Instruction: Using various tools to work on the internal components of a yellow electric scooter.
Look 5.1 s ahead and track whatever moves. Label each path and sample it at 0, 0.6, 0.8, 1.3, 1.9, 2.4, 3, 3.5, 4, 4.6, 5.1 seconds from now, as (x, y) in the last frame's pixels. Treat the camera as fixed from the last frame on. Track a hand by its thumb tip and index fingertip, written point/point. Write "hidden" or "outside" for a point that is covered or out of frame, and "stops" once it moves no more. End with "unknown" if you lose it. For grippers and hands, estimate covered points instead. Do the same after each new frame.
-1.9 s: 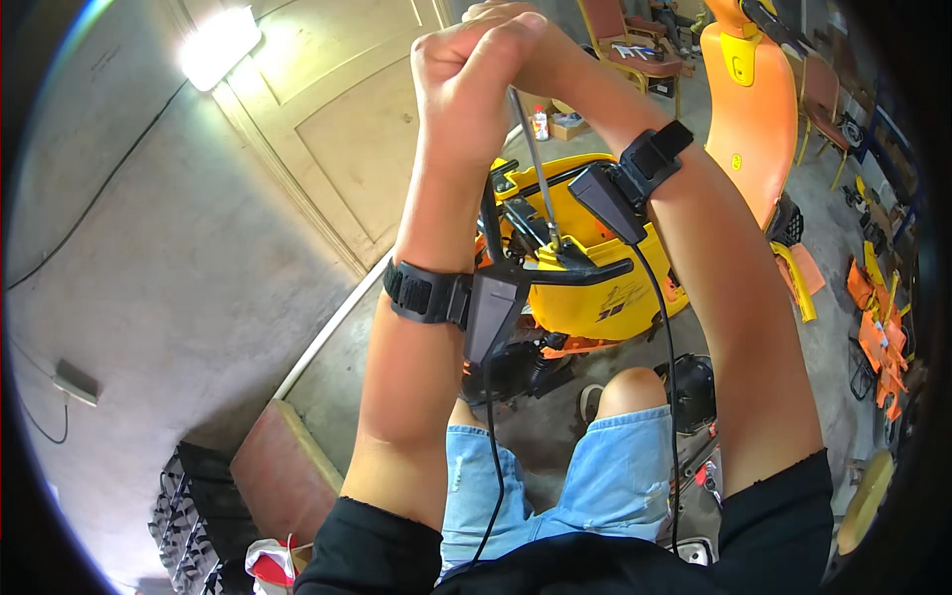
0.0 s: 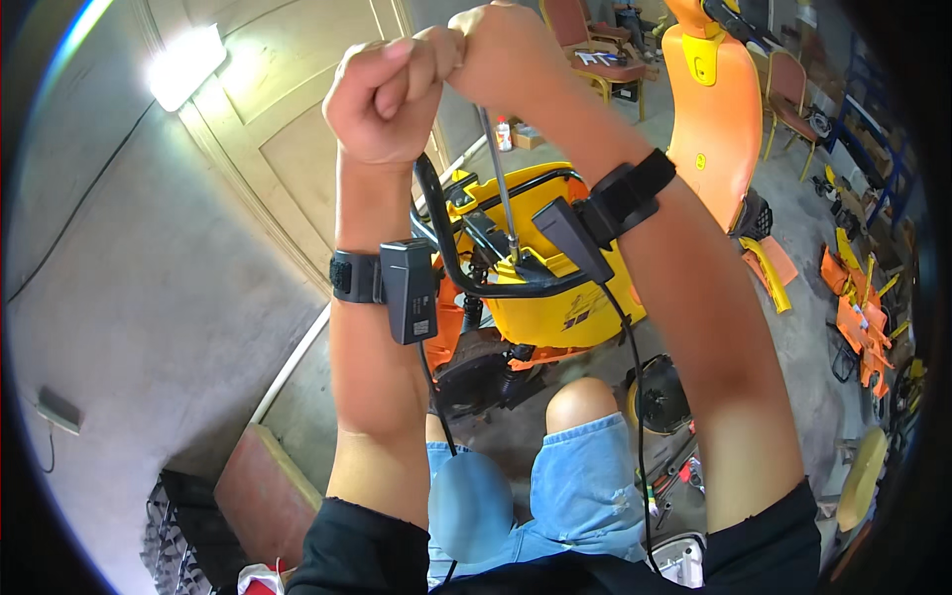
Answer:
left hand: (385, 49)/(375, 103) (399, 16)/(415, 48) (474, 88)/(462, 76) (493, 105)/(486, 89) (444, 53)/(445, 48) (450, 59)/(436, 52) (442, 74)/(431, 65) (474, 59)/(475, 57) (495, 67)/(492, 56) (439, 84)/(437, 83) (452, 73)/(446, 74)
right hand: (442, 53)/(460, 51) (463, 52)/(473, 53) (465, 56)/(476, 53) (478, 72)/(477, 61) (474, 47)/(481, 46) (471, 46)/(493, 44) (446, 61)/(477, 52) (489, 64)/(506, 54) (503, 76)/(523, 56) (442, 72)/(488, 59) (446, 56)/(488, 54)

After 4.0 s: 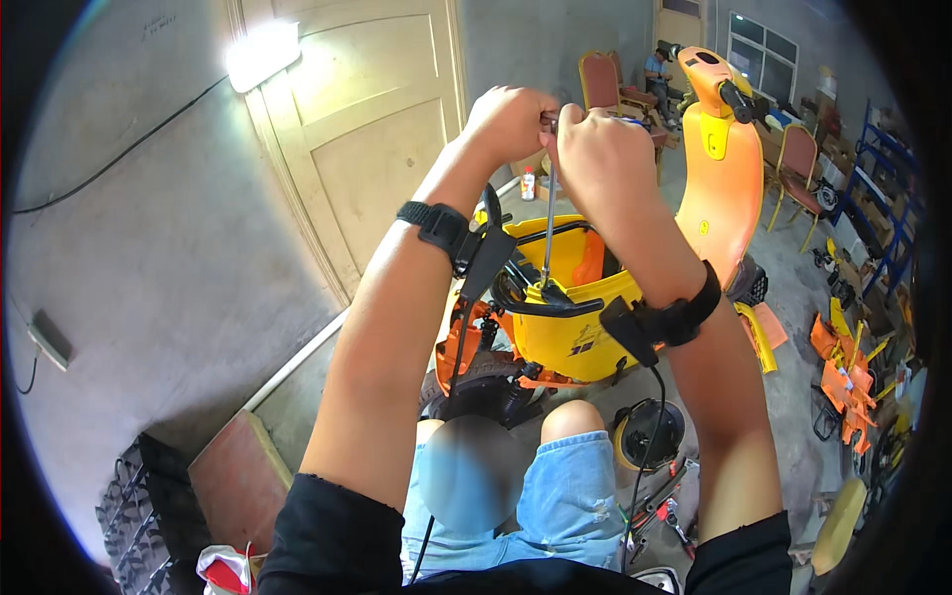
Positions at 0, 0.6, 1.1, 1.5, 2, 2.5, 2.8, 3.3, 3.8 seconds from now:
metal T-handle socket wrench: (552, 202) (535, 205) (539, 203) (539, 205) (562, 208) (556, 205) (548, 234) (555, 223) (541, 194)
left hand: (552, 131)/(551, 122) (509, 136)/(506, 134) (521, 129)/(514, 129) (523, 133)/(524, 130) (558, 135)/(565, 130) (563, 108)/(572, 75) (638, 186)/(627, 170) (613, 157)/(589, 180) (544, 112)/(532, 151)
right hand: (561, 140)/(578, 128) (521, 130)/(552, 126) (527, 119)/(554, 122) (539, 134)/(541, 116) (561, 115)/(545, 83) (545, 106)/(527, 86) (521, 115)/(500, 113) (544, 138)/(561, 130) (518, 119)/(518, 115)

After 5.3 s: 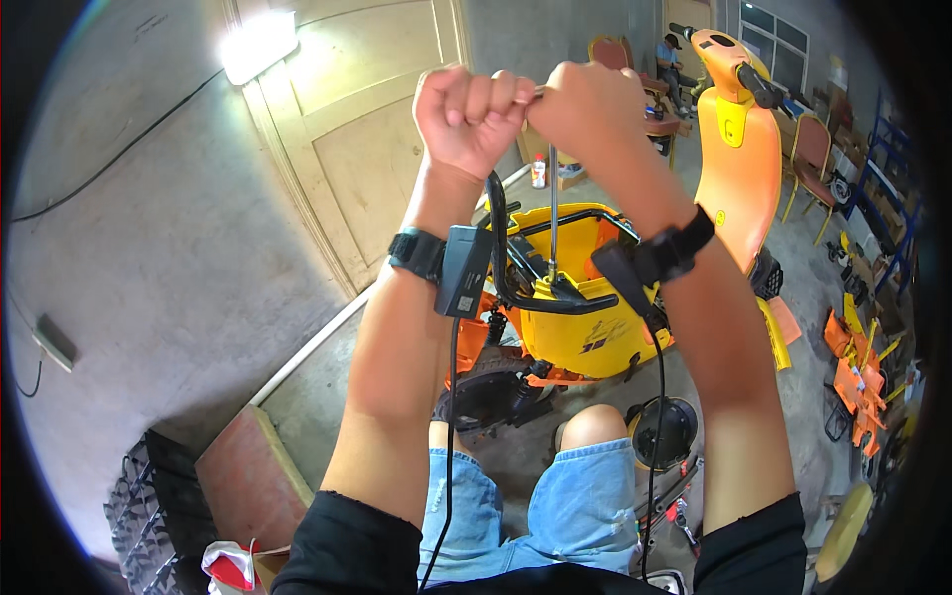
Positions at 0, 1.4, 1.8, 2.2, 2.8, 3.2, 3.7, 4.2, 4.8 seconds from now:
left hand: (453, 73)/(449, 127) (518, 99)/(514, 98) (528, 98)/(520, 99) (528, 106)/(513, 105) (508, 112)/(502, 114) (545, 100)/(543, 97) (551, 102)/(535, 98) (551, 123)/(564, 79) (605, 126)/(597, 104)
right hand: (536, 98)/(555, 107) (527, 106)/(589, 113) (529, 102)/(594, 115) (536, 97)/(576, 114) (519, 114)/(580, 121) (558, 104)/(613, 124) (553, 105)/(603, 126) (583, 120)/(599, 131) (634, 117)/(623, 109)

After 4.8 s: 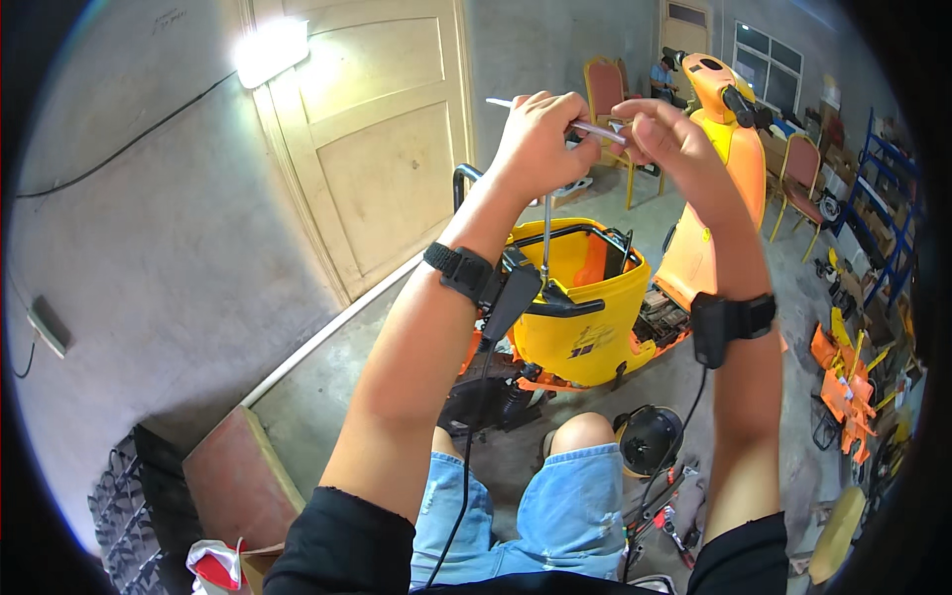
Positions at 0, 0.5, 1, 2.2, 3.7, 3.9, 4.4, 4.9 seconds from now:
metal T-handle socket wrench: (549, 205) (558, 210) (557, 208) (559, 196) (558, 223) (558, 215) (559, 197) (549, 197)
left hand: (595, 144)/(588, 125) (606, 152)/(598, 140) (611, 145)/(603, 130) (591, 124)/(552, 157) (568, 155)/(551, 126) (563, 180)/(559, 153) (530, 132)/(523, 127) (514, 125)/(507, 121)
right hand: (619, 136)/(611, 129) (535, 157)/(540, 119) (495, 136)/(503, 110) (544, 125)/(553, 122) (547, 113)/(564, 121) (550, 115)/(565, 126) (543, 117)/(565, 124) (540, 116)/(564, 122)

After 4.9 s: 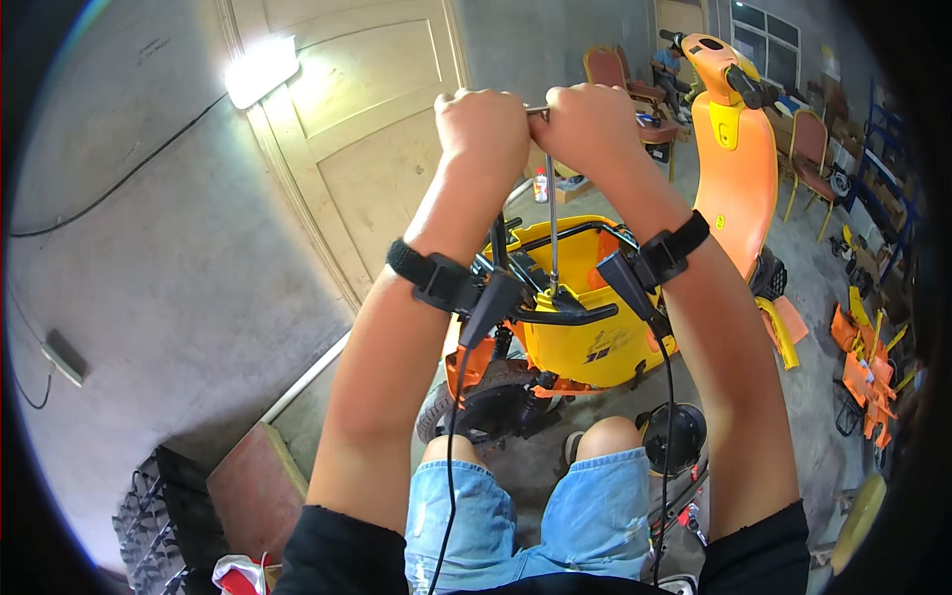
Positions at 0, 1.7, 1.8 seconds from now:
metal T-handle socket wrench: (552, 199) (539, 216) (538, 215)
right hand: (534, 114)/(562, 119) (533, 132)/(543, 125) (530, 131)/(541, 124)

